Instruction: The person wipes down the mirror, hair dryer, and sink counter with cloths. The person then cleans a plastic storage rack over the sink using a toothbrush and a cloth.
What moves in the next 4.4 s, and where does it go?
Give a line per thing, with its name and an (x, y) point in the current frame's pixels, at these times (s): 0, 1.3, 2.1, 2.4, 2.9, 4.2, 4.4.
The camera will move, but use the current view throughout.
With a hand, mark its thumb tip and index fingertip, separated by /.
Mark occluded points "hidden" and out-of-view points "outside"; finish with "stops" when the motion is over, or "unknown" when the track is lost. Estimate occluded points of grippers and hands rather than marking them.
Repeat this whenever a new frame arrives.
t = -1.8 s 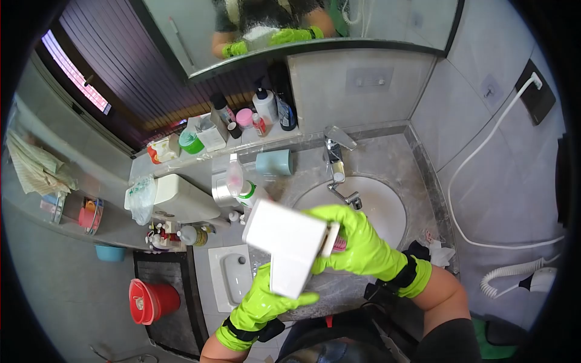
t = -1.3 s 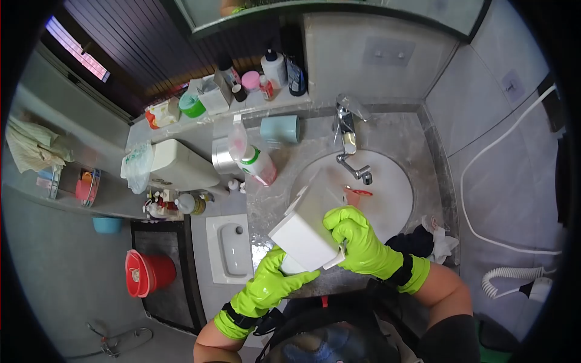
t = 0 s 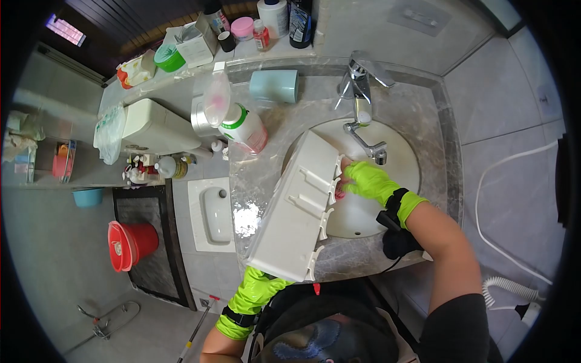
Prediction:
white plastic storage rack: (295, 209) (306, 205) (315, 205) (320, 205) (315, 201) (322, 193) (321, 192)
orange and red toothbrush: hidden (372, 171) (347, 231) (356, 224) (358, 225) (365, 187) (363, 186)
left hand: (298, 271)/(294, 245) (297, 267)/(296, 250) (303, 263)/(304, 246) (301, 260)/(303, 244) (304, 255)/(306, 237) (301, 244)/(307, 229) (307, 244)/(309, 230)
right hand: (346, 189)/(345, 171) (389, 182)/(387, 176) (374, 234)/(366, 225) (383, 225)/(376, 217) (389, 224)/(385, 219) (380, 183)/(378, 180) (379, 184)/(376, 180)

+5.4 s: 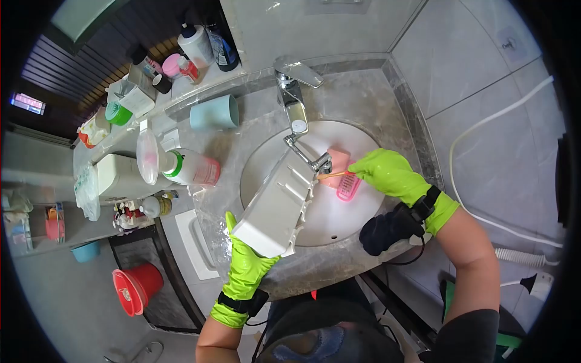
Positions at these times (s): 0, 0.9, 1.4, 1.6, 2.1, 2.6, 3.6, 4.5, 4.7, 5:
white plastic storage rack: (277, 206) (265, 214) (294, 209) (298, 208) (304, 206) (304, 207) (274, 203) (289, 213) (294, 211) (297, 218)
orange and red toothbrush: (338, 173) (328, 215) (342, 231) (350, 225) (352, 212) (363, 227) (298, 211) (282, 218) (292, 220) (288, 211)
left hand: (237, 221)/(267, 205) (273, 231)/(264, 215) (285, 233)/(288, 222) (293, 230)/(300, 221) (294, 219)/(302, 213) (293, 224)/(301, 216) (221, 232)/(239, 219) (289, 250)/(242, 204) (293, 250)/(246, 206) (304, 257)/(251, 217)
right hand: (356, 177)/(353, 171) (350, 241)/(342, 216) (364, 258)/(360, 240) (376, 252)/(369, 233) (376, 242)/(369, 221) (376, 253)/(371, 234) (336, 231)/(326, 210) (310, 240)/(296, 220) (328, 246)/(314, 225) (321, 230)/(311, 213)

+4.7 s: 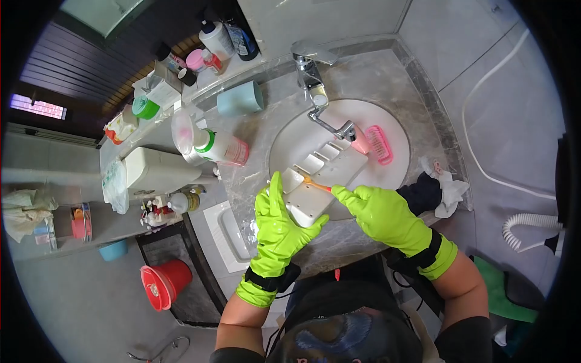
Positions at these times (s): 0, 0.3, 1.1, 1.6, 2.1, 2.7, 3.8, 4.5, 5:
white plastic storage rack: (322, 179) (325, 185) (322, 183) (326, 183) (327, 189) (328, 189) (329, 188) (318, 208) (283, 243)
orange and red toothbrush: (320, 186) (316, 181) (353, 178) (340, 175) (340, 167) (351, 155) (364, 164) (383, 147) (357, 184)
left hand: (323, 219)/(276, 176) (334, 226)/(281, 185) (327, 222)/(274, 175) (327, 225)/(278, 178) (329, 229)/(282, 182) (326, 230)/(281, 181) (323, 225)/(283, 183) (266, 234)/(250, 204) (223, 261)/(222, 232)
right hand: (357, 211)/(342, 189) (349, 198)/(338, 182) (378, 192)/(368, 180) (366, 193)/(354, 176) (366, 182)/(359, 170) (372, 172)/(363, 160) (387, 174)/(379, 164) (402, 158)/(394, 147) (382, 180)/(383, 179)

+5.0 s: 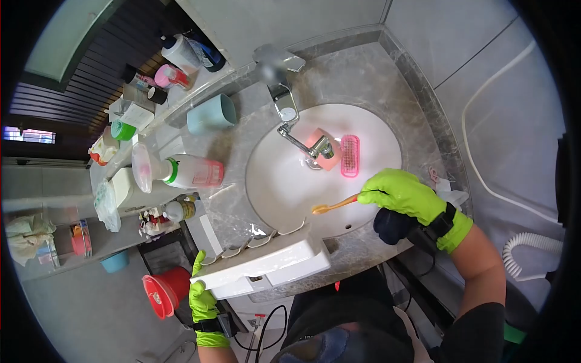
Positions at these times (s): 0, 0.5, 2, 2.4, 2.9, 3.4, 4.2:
white plastic storage rack: (263, 263) (263, 264) (335, 193) (332, 193) (328, 183) (321, 177) (321, 184)
orange and red toothbrush: (337, 204) (318, 216) (254, 75) (249, 71) (246, 66) (363, 129) (344, 208)
chrome faucet lever: (279, 59) (279, 59) (271, 54) (270, 54) (265, 52) (272, 54) (272, 54)
left hand: (202, 285)/(204, 252) (203, 287)/(201, 253) (281, 198)/(317, 196) (276, 186)/(308, 190) (298, 200)/(305, 196) (285, 197)/(301, 194) (296, 206)/(306, 202)
right hand: (365, 200)/(367, 197) (336, 204)/(338, 201) (288, 74)/(276, 61) (284, 73)/(269, 58) (282, 68)/(267, 56) (384, 151)/(373, 129) (375, 212)/(362, 202)

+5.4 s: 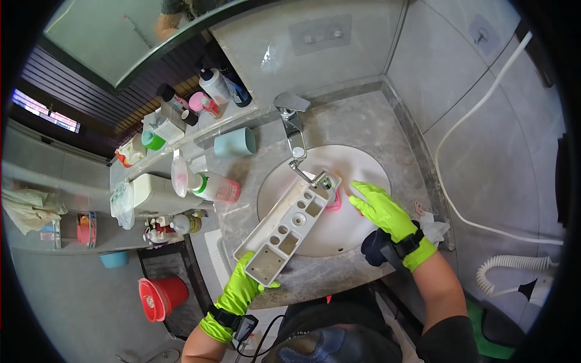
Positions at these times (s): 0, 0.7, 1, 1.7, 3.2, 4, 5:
white plastic storage rack: (289, 227) (295, 224) (302, 221) (310, 214) (317, 215) (334, 192) (366, 194)
orange and red toothbrush: (345, 188) (334, 176) (337, 187) (344, 213) hidden (326, 170) (326, 170)
left hand: (249, 249)/(272, 247) (268, 242)/(275, 239) (276, 246)/(286, 240) (268, 238)/(283, 232) (286, 238)/(291, 231) (292, 200)/(297, 198) (313, 190)/(321, 190)
right hand: (355, 200)/(356, 186) (338, 215)/(339, 213) (333, 207)/(328, 202) (366, 173)/(352, 174) (368, 173)/(367, 159) (390, 192)/(396, 172) (410, 201)/(425, 172)

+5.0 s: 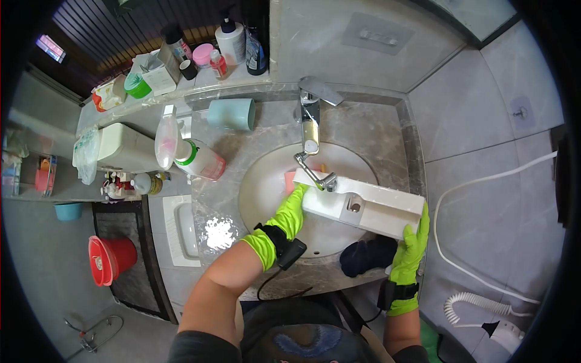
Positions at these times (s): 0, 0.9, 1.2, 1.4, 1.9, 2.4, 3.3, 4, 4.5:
white plastic storage rack: (360, 206) (343, 221) (326, 219) (320, 213) (324, 217) (306, 219) (313, 209) stops
left hand: (302, 186)/(308, 186) (343, 220)/(341, 209) (334, 228)/(322, 206) (327, 218)/(312, 192) (327, 271)/(309, 220) (284, 232)/(264, 194) (286, 228)/(269, 199) (292, 224)/(275, 206) (294, 228)/(277, 208)
right hand: (407, 227)/(423, 203) (399, 253)/(396, 230) (345, 267)/(352, 237) (343, 242)/(348, 218) (334, 223)/(338, 194) (336, 210)/(331, 184) (323, 217)/(329, 225) (349, 212)/(342, 207) (331, 220)/(328, 217)

